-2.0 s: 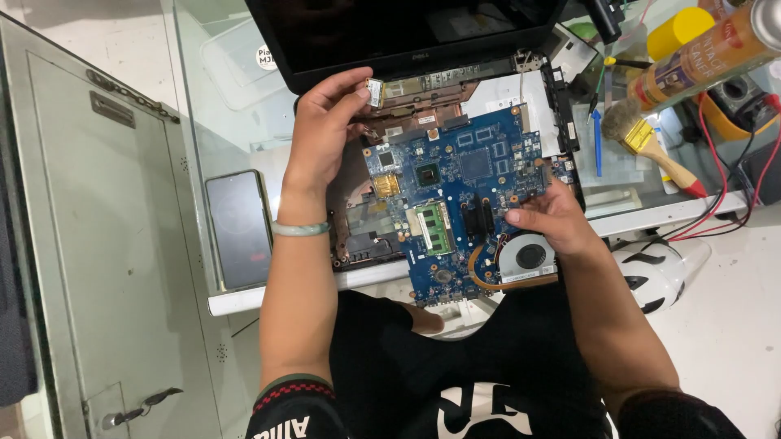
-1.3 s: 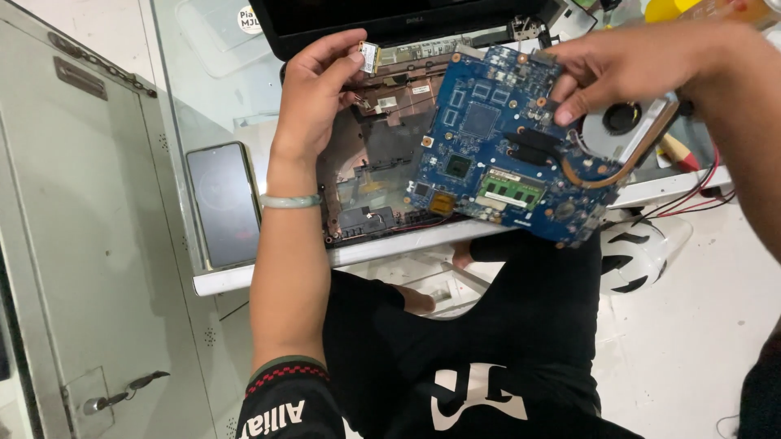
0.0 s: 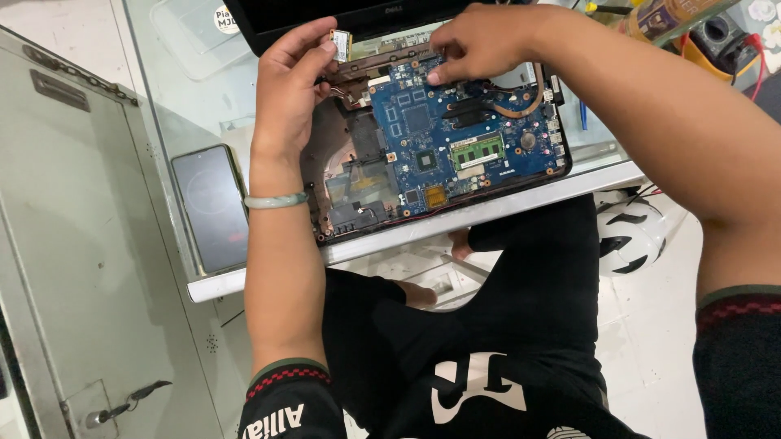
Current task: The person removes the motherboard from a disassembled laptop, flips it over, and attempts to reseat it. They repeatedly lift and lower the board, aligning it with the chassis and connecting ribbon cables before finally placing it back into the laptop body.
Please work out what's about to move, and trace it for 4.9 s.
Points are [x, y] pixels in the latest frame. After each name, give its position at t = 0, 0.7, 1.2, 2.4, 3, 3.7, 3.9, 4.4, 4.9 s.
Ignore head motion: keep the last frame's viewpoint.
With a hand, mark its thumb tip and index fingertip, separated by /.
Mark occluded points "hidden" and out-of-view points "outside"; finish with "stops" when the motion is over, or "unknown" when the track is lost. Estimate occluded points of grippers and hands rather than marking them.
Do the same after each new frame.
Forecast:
blue laptop motherboard with fan: [464, 137] [461, 129] [459, 124] [380, 145] [379, 133] [377, 136] [378, 138] [380, 135] [378, 146]
small wireless card with white label: [340, 46] [345, 54] [341, 69] [264, 60] [264, 56] stops
left hand: [332, 47]/[334, 23] [334, 55]/[342, 34] [329, 60]/[339, 45] [242, 58]/[252, 31] [244, 54]/[254, 27] [242, 54]/[253, 28] [244, 57]/[253, 26] [247, 56]/[264, 27] [247, 57]/[266, 26]
right hand: [431, 81]/[446, 66] [539, 110]/[556, 101] [529, 142]/[554, 130] [456, 150]/[475, 130] [455, 142]/[474, 124] [456, 148]/[474, 128] [457, 148]/[476, 128] [460, 148]/[480, 128] [459, 156]/[478, 134]

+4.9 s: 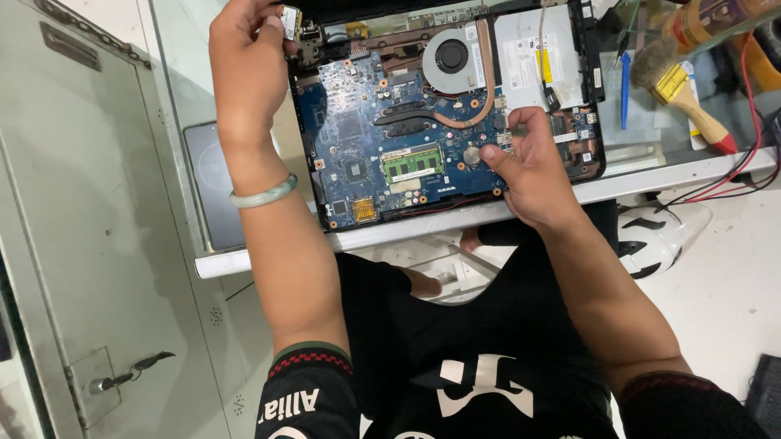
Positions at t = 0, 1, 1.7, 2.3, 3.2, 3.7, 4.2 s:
blue laptop motherboard with fan: [400, 130] [401, 136] [400, 135] [399, 131] [405, 119] [412, 121] [489, 97]
right hand: [486, 149]/[509, 126] [474, 156]/[503, 137] [470, 161]/[502, 136] [464, 166]/[499, 129] [482, 163]/[509, 116] [465, 157]/[481, 129] [492, 10]/[481, 2]

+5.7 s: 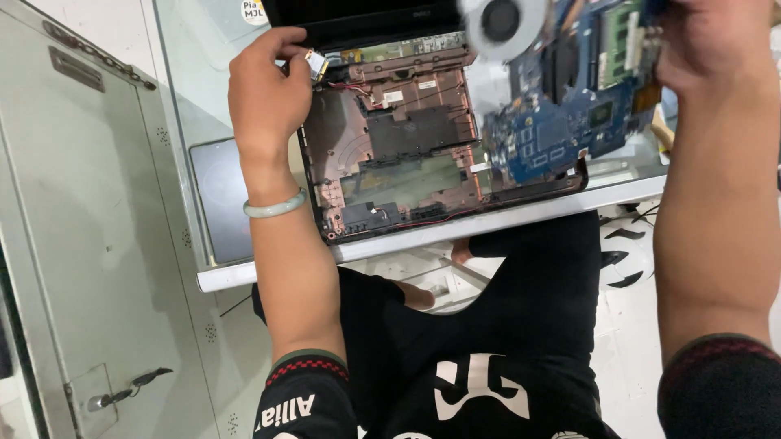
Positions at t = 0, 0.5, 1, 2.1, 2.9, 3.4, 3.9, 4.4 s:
blue laptop motherboard with fan: [567, 79] [534, 113] [393, 157] [375, 223] [407, 205] [385, 128] [338, 150] [368, 149]
small wireless card with white label: [316, 63] [333, 110] [333, 110] [333, 110] [333, 110] hidden hidden hidden
white ribbon cable: [543, 160] [543, 160] [543, 160] [543, 160] [543, 160] [543, 160] [486, 175] [537, 147]
left hand: [294, 62]/[307, 37] [295, 111]/[304, 87] [289, 225]/[301, 200] [288, 228]/[302, 206] [295, 162]/[308, 187] [262, 155]/[279, 148] [233, 171]/[249, 169] [270, 164]/[284, 161]
right hand: outside [618, 122]/[626, 90] [464, 200]/[480, 184] [558, 157]/[548, 152] [516, 224]/[489, 194] [494, 127]/[496, 145] [488, 188]/[486, 171] [538, 147]/[528, 150]

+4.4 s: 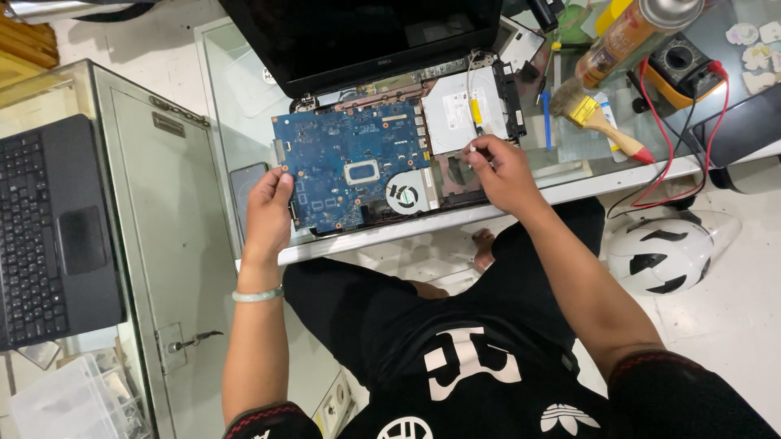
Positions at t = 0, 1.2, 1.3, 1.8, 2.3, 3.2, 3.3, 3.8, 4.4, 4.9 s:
blue laptop motherboard with fan: [354, 161] [359, 159] [358, 158] [358, 158] [362, 158] [362, 160] [361, 161] [392, 155] [448, 130] [418, 201]
white ribbon cable: [472, 150] [467, 175] [461, 179] [448, 187] [448, 185] [449, 171] hidden hidden hidden hidden
left hand: [281, 176]/[291, 173] [292, 169]/[301, 166] [293, 171]/[302, 167] [293, 171]/[300, 166] [297, 175]/[306, 171] [300, 181]/[299, 172] [296, 184]/[300, 174] [329, 191]/[327, 178] [338, 139]/[323, 146] [323, 135]/[321, 127]
right hand: [469, 150]/[466, 153] [448, 184]/[460, 179] [441, 193]/[448, 179] [431, 203]/[436, 178] [435, 202]/[437, 181] [433, 173]/[440, 165] [428, 165]/[439, 157] [457, 151]/[456, 146] [511, 142]/[505, 128] [492, 175]/[492, 166]

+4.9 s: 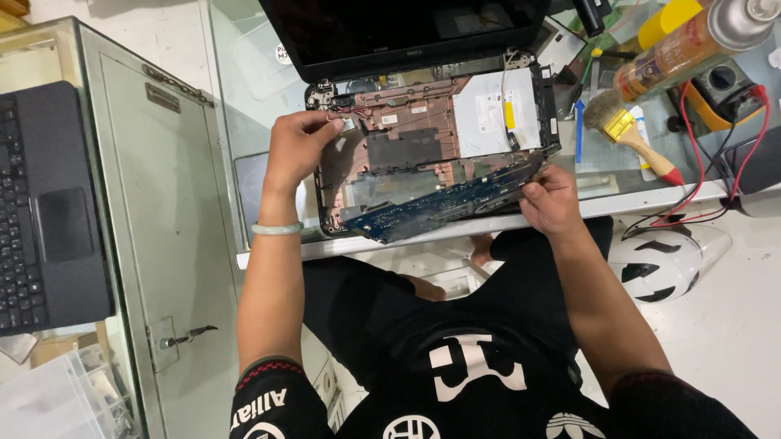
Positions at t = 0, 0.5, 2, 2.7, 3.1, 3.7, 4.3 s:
blue laptop motherboard with fan: [439, 205] [463, 241] [454, 155] [398, 144] [391, 155] [393, 157] [415, 146]
open black laptop chassis with screen: [425, 110] [425, 110] [425, 110] [425, 110] [425, 110] [425, 110] [401, 99]
left hand: [341, 125]/[339, 116] [350, 119]/[344, 108] [298, 115]/[304, 100] [306, 179]/[309, 161] [308, 190]/[308, 170] [310, 196]/[307, 178] [334, 211]/[320, 191]
right hand: [522, 184]/[523, 175] [529, 208]/[515, 196] [526, 153]/[520, 140] [469, 145]/[476, 135] [458, 157]/[463, 147] [462, 157]/[463, 148] [487, 152]/[487, 145]

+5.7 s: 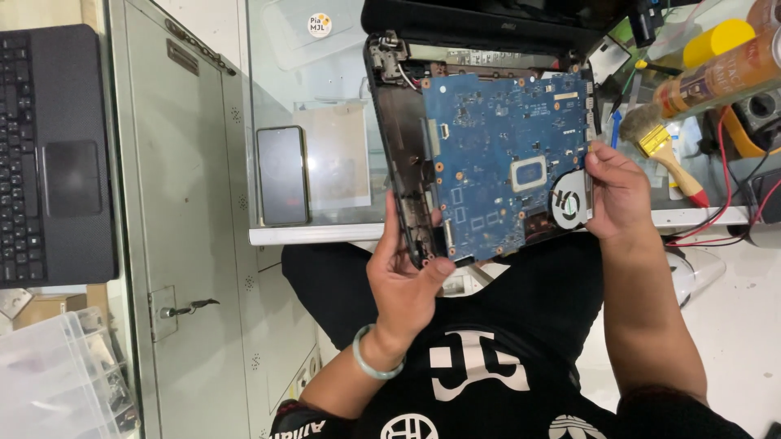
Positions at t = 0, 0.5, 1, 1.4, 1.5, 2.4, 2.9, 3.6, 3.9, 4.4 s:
blue laptop motherboard with fan: [510, 159] [526, 156] [531, 153] [536, 149] [531, 149] [510, 156] [504, 157] [559, 123] [583, 137] [523, 124]
open black laptop chassis with screen: [482, 91] [492, 84] [480, 90] [486, 89] [491, 87] [509, 76] [504, 79] [488, 106] [491, 108] [469, 100]
left hand: [449, 263]/[391, 195] [484, 266]/[408, 193] [458, 281]/[403, 194] [477, 285]/[409, 195] [499, 286]/[417, 195] [506, 285]/[421, 196] [489, 274]/[412, 197] [472, 263]/[396, 197] [490, 271]/[405, 201] [428, 244]/[368, 188]
right hand: [588, 158]/[577, 152] [591, 162]/[572, 146] [589, 161]/[570, 138] [594, 162]/[573, 143] [595, 159]/[576, 136] [582, 170]/[571, 155] [576, 173]/[568, 137] [590, 163]/[589, 130] [593, 161]/[589, 126] [577, 163]/[585, 132]

